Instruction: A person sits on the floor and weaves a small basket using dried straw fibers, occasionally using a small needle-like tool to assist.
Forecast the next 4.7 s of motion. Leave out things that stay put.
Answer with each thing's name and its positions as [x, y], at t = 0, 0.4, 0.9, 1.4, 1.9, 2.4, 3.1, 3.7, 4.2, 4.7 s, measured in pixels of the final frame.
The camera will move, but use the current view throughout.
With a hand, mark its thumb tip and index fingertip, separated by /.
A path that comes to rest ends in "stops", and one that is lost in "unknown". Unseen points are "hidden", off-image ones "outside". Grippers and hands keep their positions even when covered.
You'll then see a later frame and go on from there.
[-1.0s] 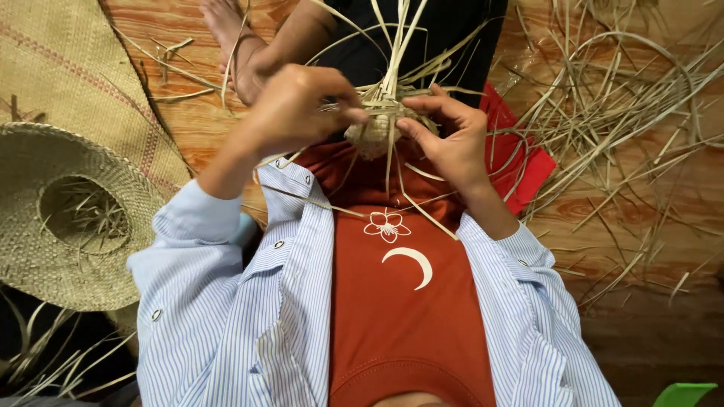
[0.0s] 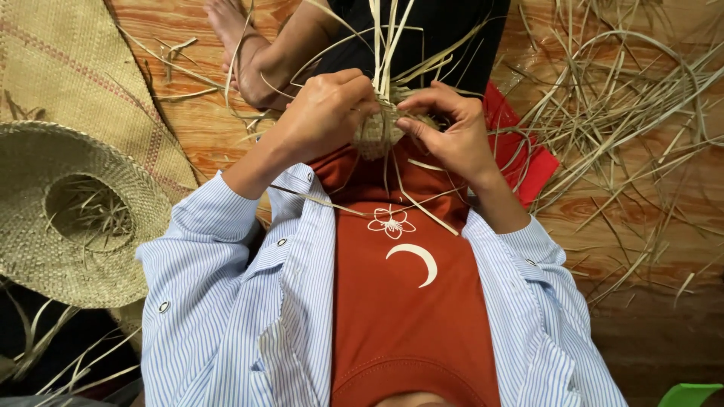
small woven straw basket: [380, 124] [374, 125] [383, 122] [382, 121] [374, 123] [374, 125] [367, 125] [372, 125] [371, 123] [367, 139]
pink-handled needle tool: hidden [287, 96] [294, 90] [290, 94] hidden hidden [258, 114] [278, 116] hidden hidden
left hand: [370, 108]/[362, 106] [375, 106]/[378, 103] [374, 112]/[384, 95] [378, 101]/[375, 99] [371, 96]/[369, 97] [372, 111]/[376, 99] [361, 110]/[348, 96] [352, 112]/[352, 104] [311, 154]/[316, 146] [422, 81]/[436, 59]
right hand: [399, 127]/[403, 109] [396, 129]/[415, 116] [400, 127]/[408, 130] [396, 129]/[404, 123] [393, 122]/[398, 119] [392, 125]/[401, 126] [395, 102]/[392, 96] [396, 104]/[394, 102] [397, 101]/[394, 100] [392, 115]/[391, 73]

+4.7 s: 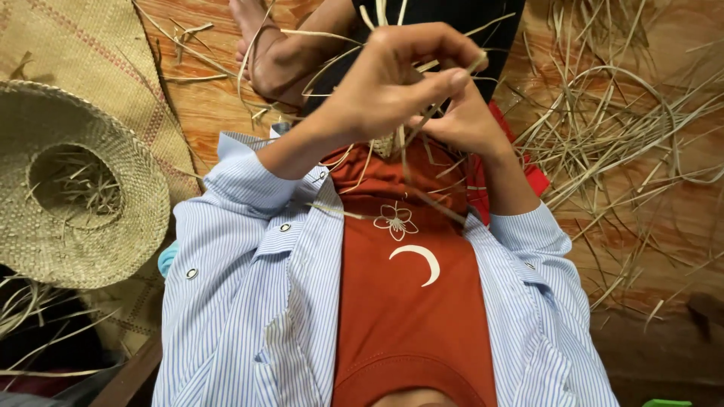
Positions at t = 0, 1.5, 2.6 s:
small woven straw basket: [388, 136] [401, 124] [405, 116]
left hand: [460, 83]/[476, 64] [404, 74]/[412, 68] [395, 99]/[398, 90]
right hand: [409, 116]/[414, 75] [414, 101]/[421, 115] [425, 88]/[422, 100]

